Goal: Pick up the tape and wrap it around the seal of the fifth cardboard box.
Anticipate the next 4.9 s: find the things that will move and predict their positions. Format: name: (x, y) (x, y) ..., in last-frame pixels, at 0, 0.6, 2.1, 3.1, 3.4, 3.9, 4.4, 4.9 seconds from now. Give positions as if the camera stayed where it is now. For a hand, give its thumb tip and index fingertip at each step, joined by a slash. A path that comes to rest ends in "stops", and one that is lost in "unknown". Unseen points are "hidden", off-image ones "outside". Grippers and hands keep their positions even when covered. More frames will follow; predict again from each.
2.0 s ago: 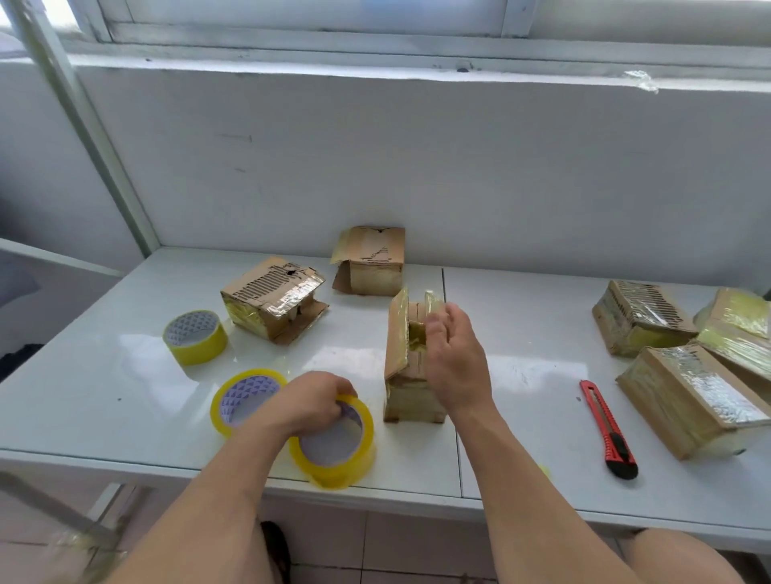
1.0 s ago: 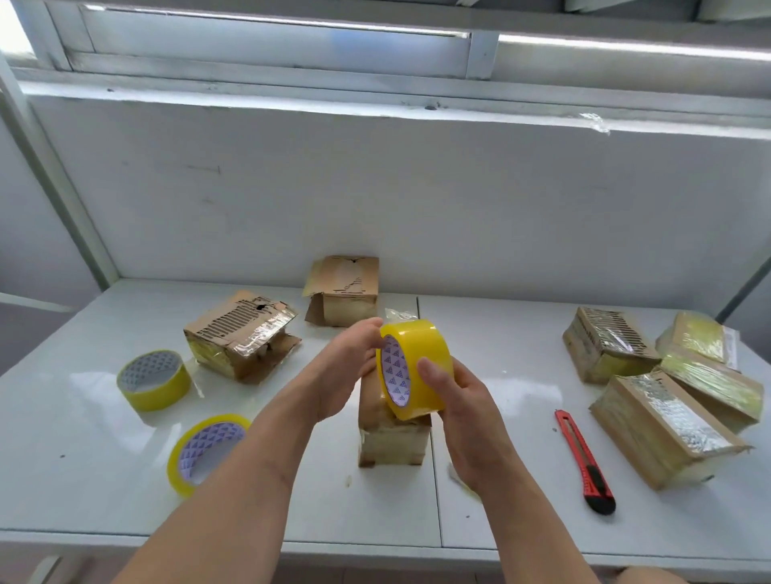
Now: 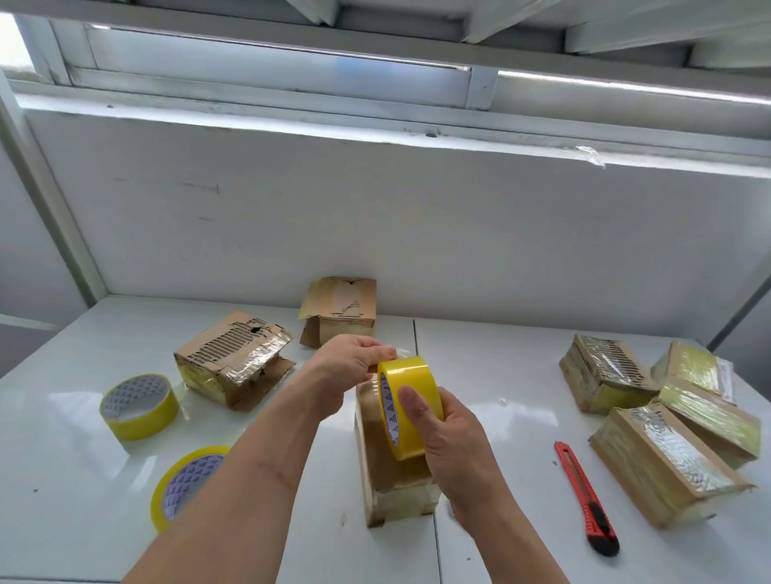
yellow tape roll: (410, 406) (412, 422) (414, 447) (432, 564) (430, 575) outside outside outside
plain small cardboard box: (395, 455) (395, 455) (390, 465) (405, 483) (406, 489) (411, 498) (419, 488) (421, 486)
left hand: (397, 347)/(396, 362) (384, 345)/(387, 352) (425, 378)/(406, 387) (444, 402)/(404, 387) (451, 437)/(404, 394) (468, 486)/(407, 400) (451, 445)/(412, 419) (453, 433)/(417, 435)
right hand: (403, 381)/(394, 401) (405, 382)/(406, 400) (410, 393)/(408, 418) (427, 504)/(426, 529) (423, 516)/(421, 539) (425, 548)/(420, 563) (417, 543)/(414, 570) (424, 547)/(421, 573)

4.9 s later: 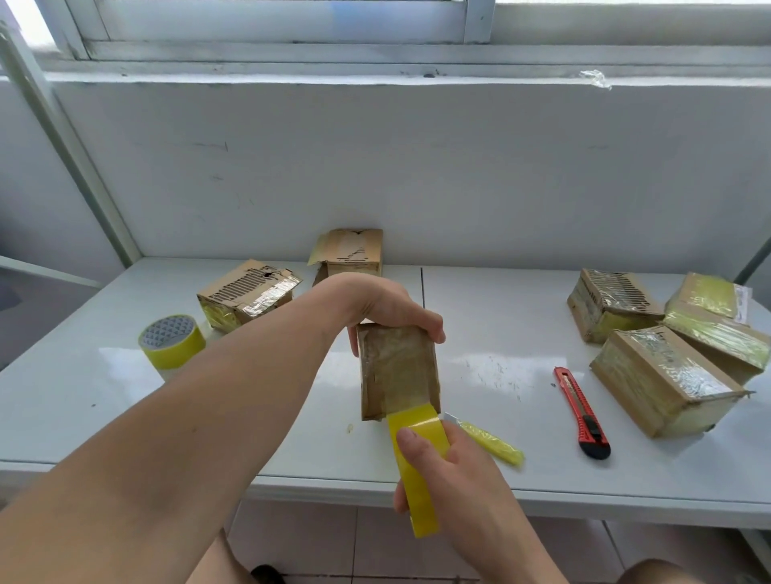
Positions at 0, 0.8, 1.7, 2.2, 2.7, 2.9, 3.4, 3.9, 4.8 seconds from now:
yellow tape roll: (420, 470) (409, 412) (406, 419) (418, 448) (414, 436) (415, 438) (415, 442) (418, 465) (417, 440)
plain small cardboard box: (399, 365) (397, 338) (395, 337) (398, 358) (399, 364) (400, 367) (397, 362) (397, 361) (399, 355)
left hand: (442, 341)/(411, 348) (428, 285)/(394, 275) (433, 315)/(408, 292) (424, 303)/(392, 318) (422, 286)/(392, 290) (421, 298)/(397, 296) (447, 347)/(402, 316) (442, 367)/(410, 335) (438, 290)/(402, 314)
right hand: (405, 420)/(405, 444) (400, 374)/(399, 393) (398, 386)/(397, 405) (407, 398)/(409, 428) (402, 384)/(404, 417) (399, 387)/(404, 419) (401, 416)/(401, 421) (403, 421)/(405, 441) (403, 396)/(401, 412)

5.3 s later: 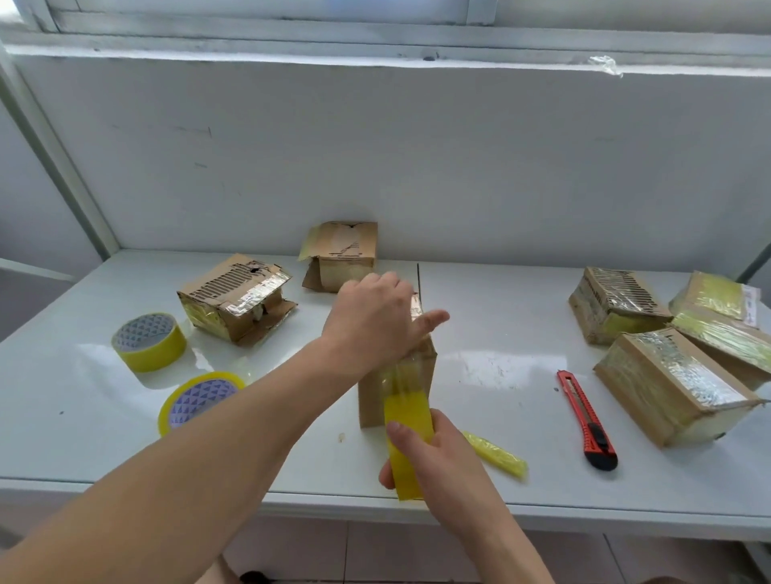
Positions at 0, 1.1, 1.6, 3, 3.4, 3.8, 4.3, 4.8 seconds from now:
yellow tape roll: (410, 444) (409, 418) (406, 401) (397, 456) (397, 467) stops
plain small cardboard box: (395, 361) (392, 350) (384, 357) (379, 364) (385, 357) (383, 356) stops
left hand: (443, 306)/(399, 299) (437, 307)/(403, 305) (428, 307)/(395, 315) (422, 344)/(381, 298) (419, 339)/(386, 292) (419, 337)/(384, 290) (396, 304)/(361, 282) (377, 399)/(378, 403)
right hand: (392, 416)/(395, 420) (396, 370)/(391, 396) (390, 353)/(393, 371) (384, 418)/(384, 433) (384, 412)/(381, 434) (385, 411)/(380, 439) (421, 382)/(398, 425) (469, 441)/(465, 422)

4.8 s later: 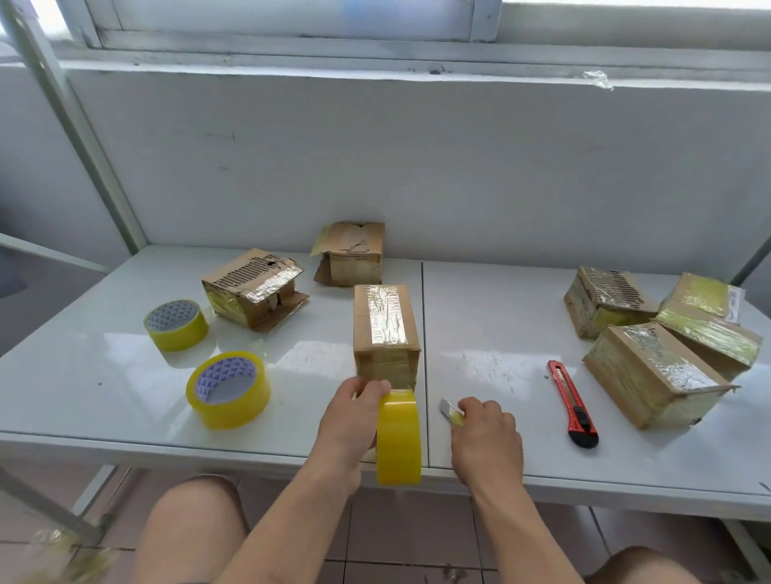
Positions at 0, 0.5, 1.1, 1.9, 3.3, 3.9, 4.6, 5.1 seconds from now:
yellow tape roll: (398, 437) (399, 437) (399, 438) (390, 443) (372, 433) (376, 427) stops
yellow utility knife: (470, 425) (457, 396) (428, 366) hidden (473, 399) stops
left hand: (379, 375)/(380, 380) (392, 379)/(396, 386) (388, 376)/(396, 379) (388, 379)/(395, 384) (368, 382)/(374, 358) (366, 380)/(367, 376) (369, 383)/(377, 381) (371, 378)/(374, 373)
right hand: (462, 419)/(459, 403) (464, 396)/(456, 394) (406, 350)/(401, 349) (384, 350)/(380, 336) (387, 375)/(392, 358) (388, 382)/(401, 346) (381, 383)/(375, 368) (381, 376)/(372, 372)

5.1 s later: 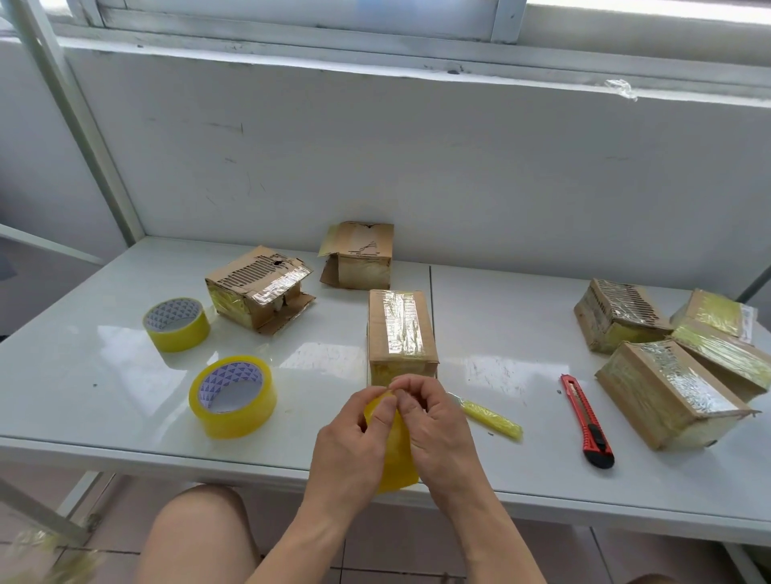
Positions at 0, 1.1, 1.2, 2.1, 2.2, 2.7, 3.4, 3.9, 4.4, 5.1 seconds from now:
yellow tape roll: (393, 443) (316, 425) stops
plain small cardboard box: (401, 338) (398, 350) (397, 350) (408, 356) (408, 354) (399, 357) (401, 365) (403, 367) (410, 363) (403, 382)
left hand: (389, 392)/(390, 386) (408, 277)/(379, 290) (408, 281)/(381, 292) (420, 284)/(405, 288) (426, 291)/(404, 307) (441, 294)/(408, 316) (425, 280)/(406, 303) (421, 287)/(399, 312) (415, 277)/(411, 298) (417, 298)/(397, 319)
right hand: (398, 390)/(389, 386) (420, 310)/(423, 333) (417, 315)/(420, 337) (454, 323)/(440, 346) (452, 314)/(437, 340) (430, 332)/(433, 348) (427, 325)/(420, 358) (426, 334)/(425, 355) (434, 325)/(428, 345) (431, 339)/(437, 354)

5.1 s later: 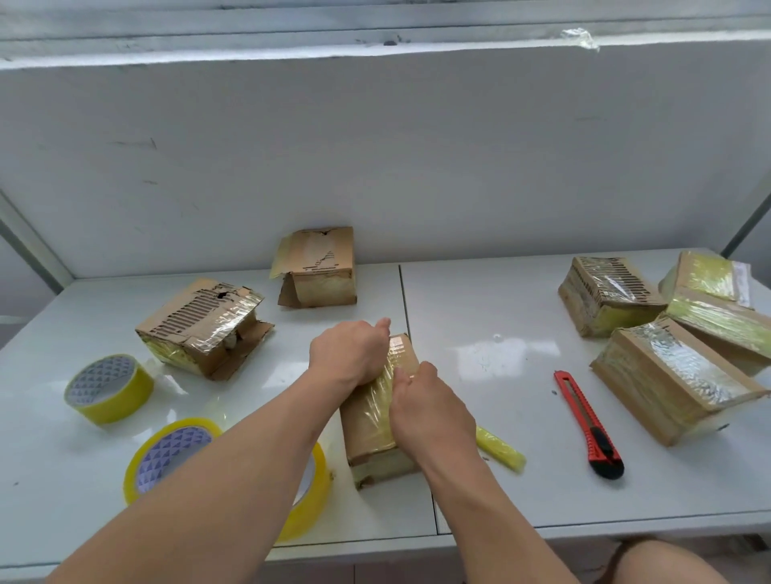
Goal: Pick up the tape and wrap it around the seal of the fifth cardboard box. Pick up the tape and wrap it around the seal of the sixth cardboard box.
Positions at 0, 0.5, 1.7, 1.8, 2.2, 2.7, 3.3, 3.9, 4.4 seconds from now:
plain small cardboard box: (382, 412) (385, 410) (531, 316) (537, 315) (548, 310) stops
cardboard box with torn corrugated side and open flaps: (202, 328) (202, 328) (202, 328) (202, 328) (202, 328) (202, 328) (242, 327) (397, 402) (386, 423)
left hand: (384, 313)/(366, 337) (378, 310)/(362, 333) (515, 301)/(493, 308) (523, 294)/(503, 300) (441, 299)/(422, 304) (241, 327)/(232, 333) (195, 308)/(170, 311) (356, 385)/(346, 398) (371, 359)/(329, 342)
right hand: (403, 364)/(414, 377) (392, 384)/(396, 366) (547, 295)/(549, 287) (553, 293)/(559, 285) (502, 277)/(506, 264) (296, 317)/(295, 313) (233, 307)/(254, 312) (429, 381)/(419, 383) (419, 350)/(436, 336)

